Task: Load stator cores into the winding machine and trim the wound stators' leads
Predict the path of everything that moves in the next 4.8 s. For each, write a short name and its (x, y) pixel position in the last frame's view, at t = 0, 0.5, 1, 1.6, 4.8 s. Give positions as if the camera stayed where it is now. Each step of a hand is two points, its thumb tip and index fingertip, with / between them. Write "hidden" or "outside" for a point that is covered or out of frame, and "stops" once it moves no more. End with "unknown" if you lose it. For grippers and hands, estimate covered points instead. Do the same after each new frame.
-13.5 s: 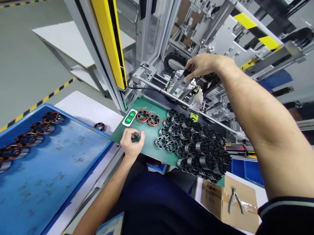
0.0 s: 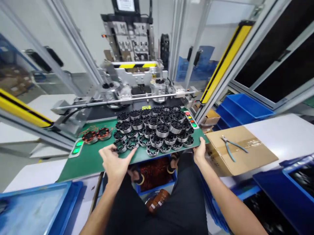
left hand: (134, 146)/(115, 148) (133, 165)/(130, 166) (142, 168)/(142, 166) (142, 169)/(141, 169) (142, 167)/(139, 165)
right hand: (200, 137)/(197, 136) (201, 137)/(199, 136) (205, 138)/(202, 137) (204, 139)/(203, 139) unknown

